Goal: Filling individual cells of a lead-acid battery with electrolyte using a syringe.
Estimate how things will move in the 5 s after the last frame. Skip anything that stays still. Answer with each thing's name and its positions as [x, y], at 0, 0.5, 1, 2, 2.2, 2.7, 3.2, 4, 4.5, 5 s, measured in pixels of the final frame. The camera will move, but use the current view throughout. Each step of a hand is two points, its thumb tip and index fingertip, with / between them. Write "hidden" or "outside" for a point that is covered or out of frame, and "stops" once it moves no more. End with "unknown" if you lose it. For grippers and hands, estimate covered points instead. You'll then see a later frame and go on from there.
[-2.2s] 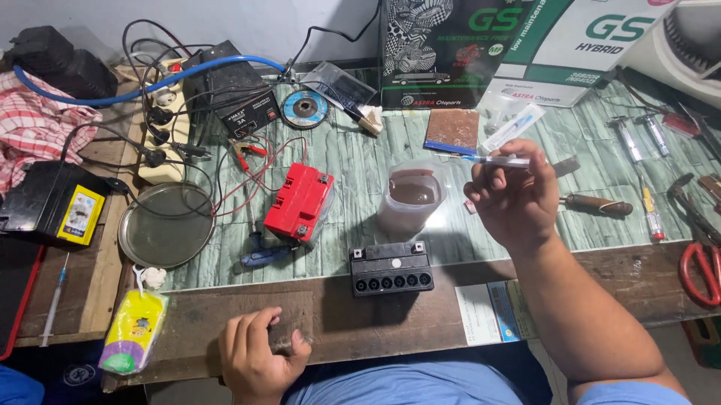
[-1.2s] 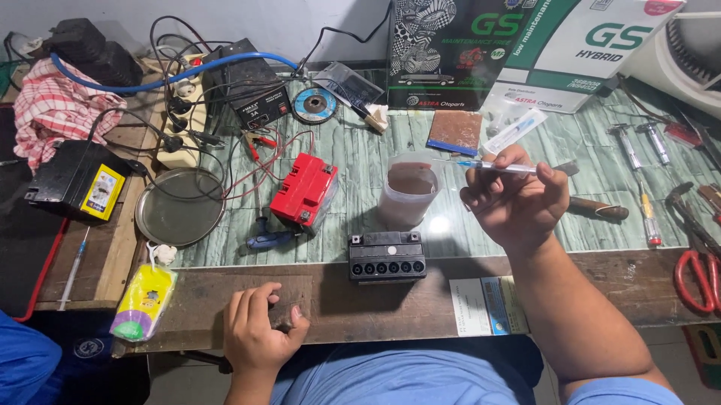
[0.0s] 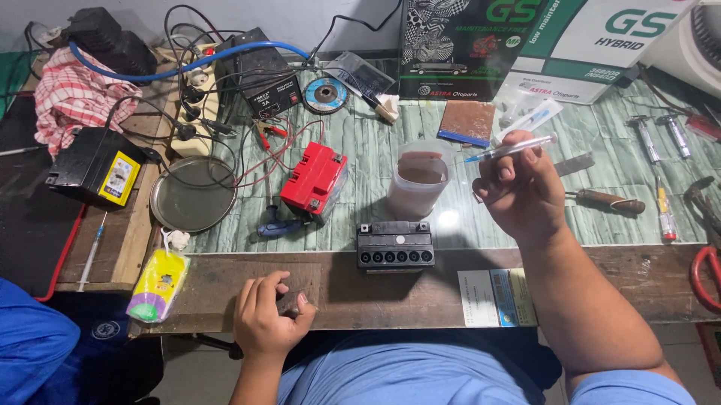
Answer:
clear syringe with blue needle hub: [510, 149] [520, 148] [541, 150] [527, 173] [525, 175] [517, 172] [508, 173] [508, 174] [503, 177] [510, 188]
left hand: [296, 295]/[286, 276] [296, 295]/[289, 279] [288, 293]/[281, 278] [286, 293]/[280, 279] [286, 293]/[281, 279] [287, 292]/[283, 280] [288, 292]/[288, 286] [296, 288]/[290, 284] [300, 289]/[294, 284] [406, 372]/[433, 357]
right hand: [525, 152]/[510, 143] [536, 148]/[520, 143] [561, 156]/[543, 148] [554, 163]/[524, 164] [550, 159]/[523, 164] [541, 159]/[515, 163] [525, 162]/[503, 170] [526, 163]/[505, 170] [523, 165]/[501, 172] [533, 175]/[505, 185]

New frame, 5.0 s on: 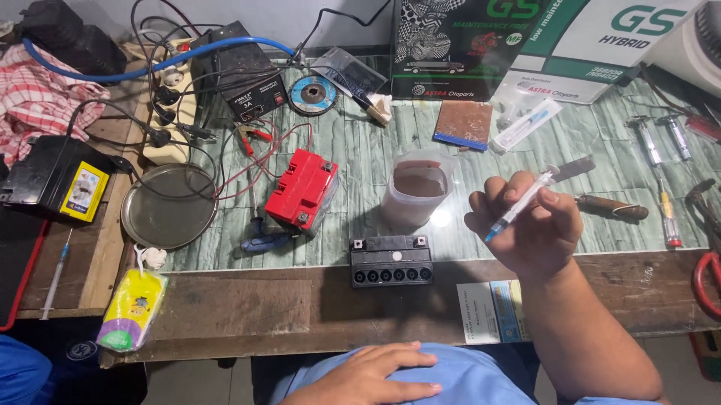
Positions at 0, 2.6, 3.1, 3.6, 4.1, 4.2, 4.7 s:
clear syringe with blue needle hub: [519, 206] [503, 199] [512, 230] [468, 256] [448, 259] stops
right hand: [544, 192]/[513, 204] [521, 189]/[494, 199] [508, 235]/[491, 234] [453, 264]/[445, 262] [443, 266]/[425, 264] stops

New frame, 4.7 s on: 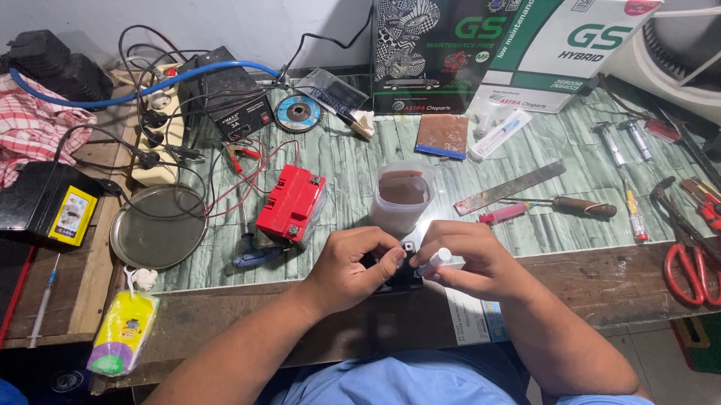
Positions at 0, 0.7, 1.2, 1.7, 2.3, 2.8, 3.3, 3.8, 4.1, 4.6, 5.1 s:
clear syringe with blue needle hub: [433, 261] [419, 261] [422, 265] [420, 273] [415, 275] [425, 273] [427, 267] stops
left hand: [400, 245]/[402, 256] [401, 247]/[403, 256] [400, 246]/[401, 255] [416, 279]/[416, 257] [419, 282]/[422, 268] [425, 281]/[421, 267] [428, 281]/[415, 273] [424, 283]/[426, 273] [424, 282]/[424, 274] [425, 280]/[425, 273] [424, 279]/[419, 273]
right hand: [427, 272]/[415, 271] [415, 276]/[408, 255] [415, 278]/[412, 264] [419, 286]/[415, 269] [418, 279]/[422, 277] [426, 273]/[438, 274] [428, 276]/[441, 271] [430, 284]/[414, 267] [432, 283]/[419, 272] [423, 273]/[424, 268] [423, 265]/[435, 264]

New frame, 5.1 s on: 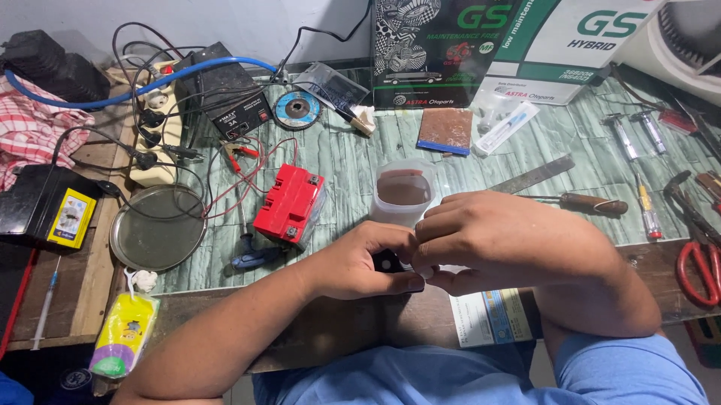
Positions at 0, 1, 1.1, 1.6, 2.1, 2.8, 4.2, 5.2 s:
clear syringe with blue needle hub: [428, 271] [424, 269] [423, 269] [424, 269] [422, 269] [419, 270] [501, 94] [458, 144]
left hand: [423, 283]/[418, 277] [424, 282]/[424, 275] [424, 282]/[423, 275] [423, 281]/[421, 274] [422, 280]/[415, 273] [405, 274]/[385, 251] [391, 269]/[375, 264] [396, 280]/[375, 268]
right hand: [421, 270]/[433, 268] [423, 265]/[426, 262] [423, 265]/[429, 260] [430, 267]/[427, 258] [433, 277]/[423, 264] [433, 278]/[429, 270] [509, 83]/[520, 47] [484, 116]/[479, 107]

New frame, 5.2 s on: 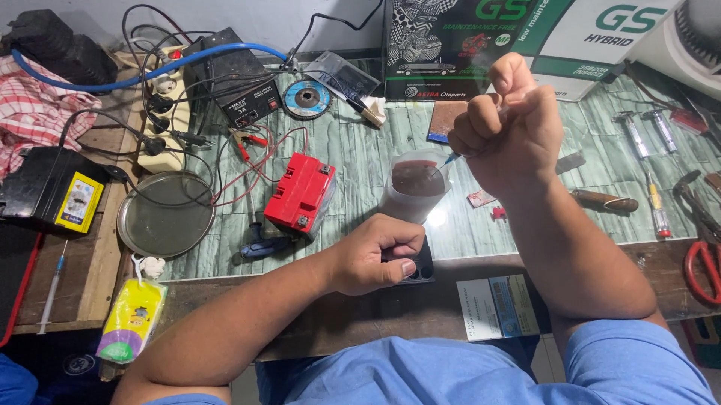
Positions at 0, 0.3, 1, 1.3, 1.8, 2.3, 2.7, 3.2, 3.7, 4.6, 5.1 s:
clear syringe with blue needle hub: [479, 133] [469, 126] [453, 246] [449, 253] [441, 259] stops
left hand: [412, 268]/[389, 256] [412, 269]/[389, 256] [414, 237]/[400, 252] [416, 238]/[404, 253] [418, 240]/[401, 252] [419, 240]/[396, 249] [427, 246]/[407, 256] [429, 252]/[422, 260] [425, 248]/[429, 243] [429, 258]/[443, 267] [439, 257]/[445, 266]
right hand: [507, 104]/[502, 95] [503, 107]/[486, 103] [494, 243]/[469, 248] [473, 261]/[436, 258] [462, 269]/[435, 271] [452, 275]/[449, 267] [444, 276]/[447, 266] [447, 276]/[437, 268] [456, 277]/[438, 258] [449, 266]/[452, 262] [448, 262]/[457, 254]

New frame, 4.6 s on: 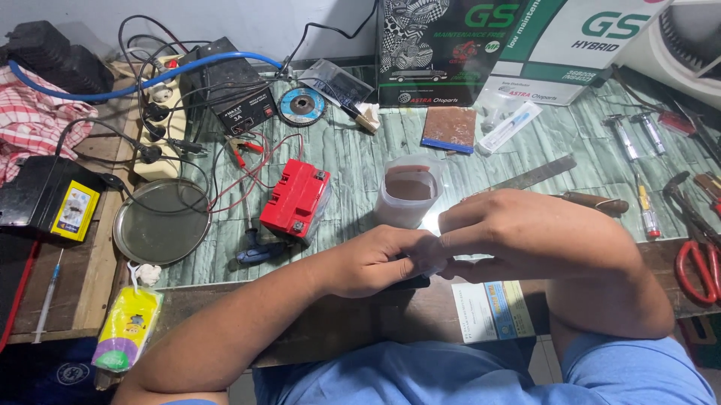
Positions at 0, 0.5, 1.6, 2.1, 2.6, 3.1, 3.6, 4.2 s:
right hand: [442, 270]/[445, 266] [441, 266]/[449, 258] [444, 268]/[455, 261] [449, 267]/[431, 243] [453, 264]/[432, 242] [469, 263]/[436, 238] [491, 252]/[448, 238] [480, 249]/[457, 233]

